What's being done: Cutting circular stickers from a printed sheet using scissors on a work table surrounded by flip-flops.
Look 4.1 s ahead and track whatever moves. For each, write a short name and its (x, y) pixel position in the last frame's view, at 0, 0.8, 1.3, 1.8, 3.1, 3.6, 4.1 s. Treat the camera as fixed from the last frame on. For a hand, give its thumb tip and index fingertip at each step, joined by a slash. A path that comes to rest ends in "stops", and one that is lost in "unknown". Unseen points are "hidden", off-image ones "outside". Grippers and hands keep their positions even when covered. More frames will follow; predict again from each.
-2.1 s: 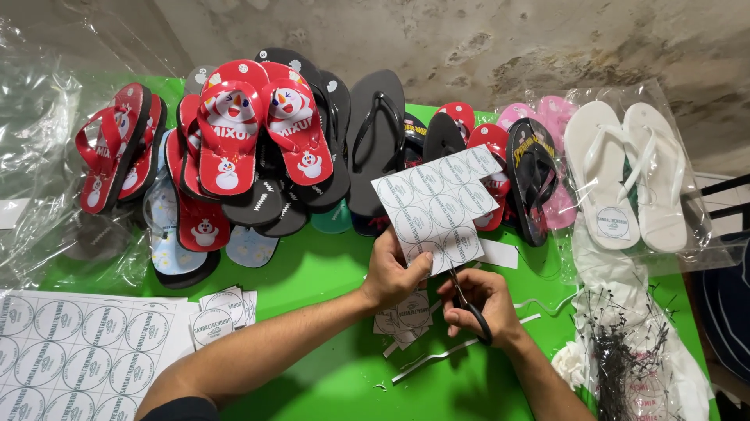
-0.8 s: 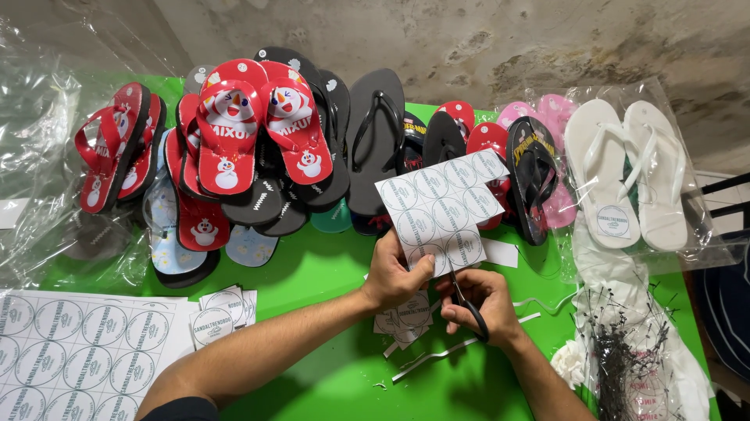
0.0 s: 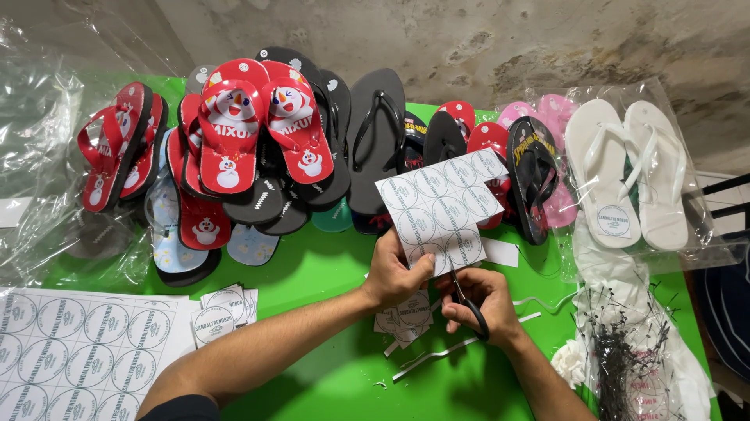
left hand: (431, 255)/(430, 242) (430, 252)/(429, 234) (433, 245)/(422, 269) (433, 246)/(421, 272) (436, 249)/(429, 275) (441, 254)/(430, 281) (440, 252)/(431, 281)
right hand: (441, 311)/(438, 289) (438, 309)/(436, 284) (438, 308)/(438, 285) (437, 309)/(446, 277) (439, 306)/(447, 267) (440, 306)/(446, 265) (439, 304)/(448, 271)

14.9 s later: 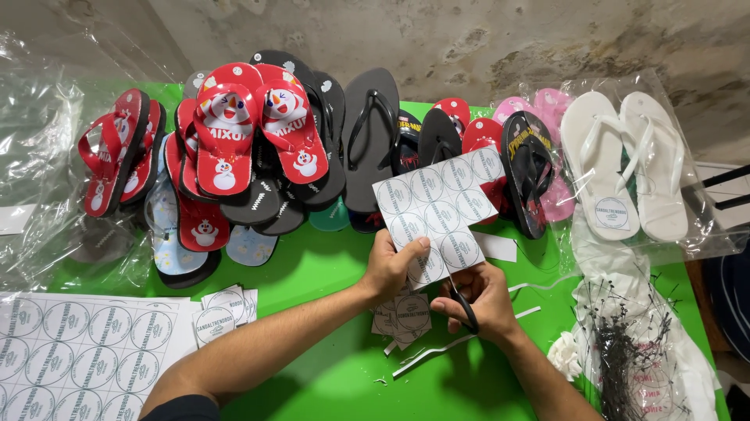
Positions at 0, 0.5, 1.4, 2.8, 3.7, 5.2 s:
black-handled scissors: (455, 294) (461, 303) (483, 279) (457, 294) (451, 288) (452, 289)
left hand: (427, 240)/(428, 250) (422, 271)/(417, 198) (410, 243)/(395, 218) (419, 244)/(419, 220) (429, 250)/(424, 223) (430, 247)/(420, 224)
right hand: (428, 303)/(444, 279) (437, 321)/(440, 276) (456, 279)/(469, 247) (459, 310)/(432, 284) (443, 295)/(432, 285) (435, 297)/(434, 285)

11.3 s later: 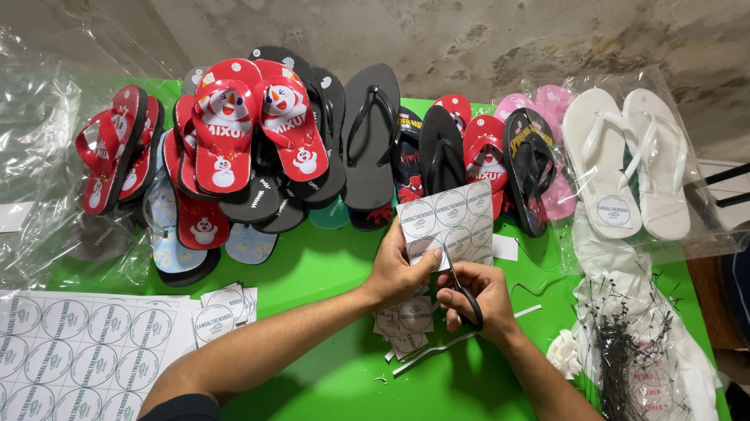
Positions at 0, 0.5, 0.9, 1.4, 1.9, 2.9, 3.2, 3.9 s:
left hand: (441, 246)/(431, 225) (441, 246)/(431, 227) (442, 247)/(432, 227) (441, 245)/(431, 227) (441, 247)/(431, 230) (436, 237)/(435, 254) (427, 235)/(428, 256) (429, 236)/(431, 249)

